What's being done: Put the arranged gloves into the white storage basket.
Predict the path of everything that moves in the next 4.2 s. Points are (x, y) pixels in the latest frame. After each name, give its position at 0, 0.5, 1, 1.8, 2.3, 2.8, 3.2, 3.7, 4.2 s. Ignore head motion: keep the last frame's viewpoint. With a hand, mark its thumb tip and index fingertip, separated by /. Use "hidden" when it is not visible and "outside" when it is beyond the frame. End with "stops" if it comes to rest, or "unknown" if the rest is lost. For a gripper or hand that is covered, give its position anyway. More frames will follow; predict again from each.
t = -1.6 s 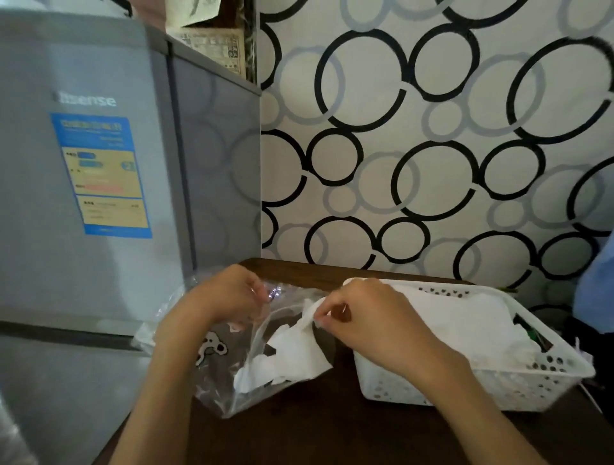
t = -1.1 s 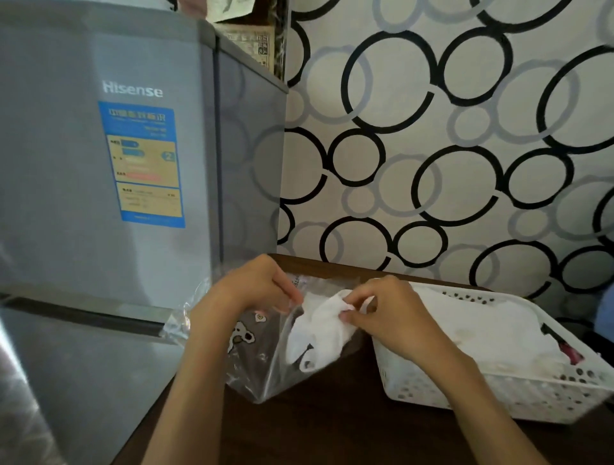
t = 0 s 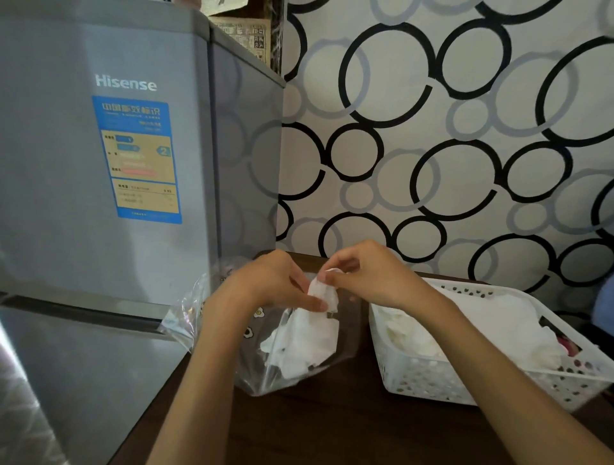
ragged white cloth glove: (313, 331) (308, 327) (330, 309) (401, 283) (436, 310) (450, 305) (460, 315) (449, 269) (463, 297)
thin white cloth glove: (290, 352) (290, 352) (290, 352) (320, 353) stops
left hand: (330, 303)/(314, 299) (311, 293)/(295, 302) (303, 298)/(299, 293) (324, 332)/(324, 318) (425, 293)/(413, 302) (457, 295)/(425, 293) (422, 283)/(415, 289) (364, 226)/(379, 242) (407, 246)/(398, 268)
right hand: (317, 272)/(313, 272) (312, 296)/(321, 290) (358, 303)/(348, 278) (412, 239)/(410, 233) (439, 285)/(430, 273) (460, 240)/(453, 249) (485, 256)/(477, 254) (508, 211)/(492, 211) (507, 268)/(529, 289)

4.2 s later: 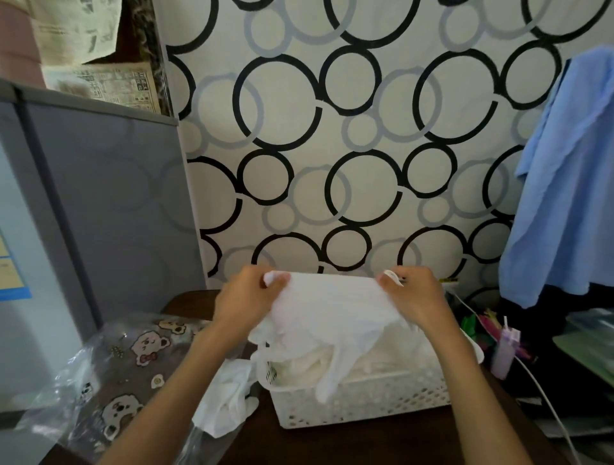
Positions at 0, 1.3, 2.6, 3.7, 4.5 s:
ragged white cloth glove: (331, 314) (336, 333) (356, 345) stops
thin white cloth glove: (225, 398) (225, 398) (221, 374) (303, 292) (303, 283)
left hand: (286, 270)/(277, 295) (303, 296)/(306, 276) (181, 372)/(193, 346) (243, 279)/(263, 290) (244, 253)/(256, 265)
right hand: (380, 273)/(393, 292) (370, 331)/(378, 295) (203, 346)/(206, 336) (341, 250)/(326, 247) (345, 218)/(332, 227)

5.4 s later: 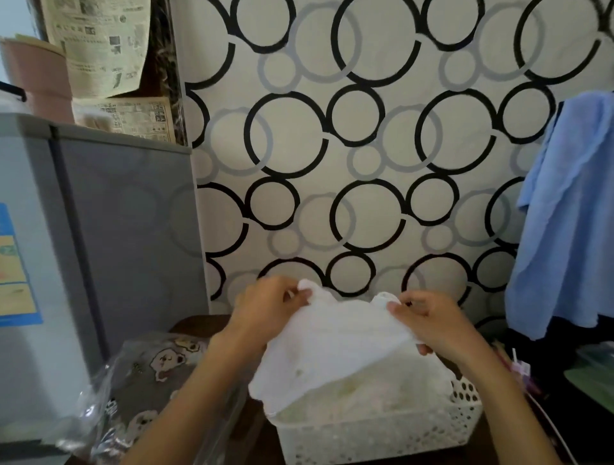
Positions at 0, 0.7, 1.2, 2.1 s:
thin white cloth glove: (328, 343) (365, 360) (353, 364) (355, 367)
left hand: (310, 285)/(296, 304) (342, 369)/(326, 364) (278, 366)/(295, 364) (341, 410)/(323, 335)
right hand: (388, 300)/(388, 308) (411, 334)/(411, 322) (414, 331)/(416, 324) (374, 392)/(382, 336)

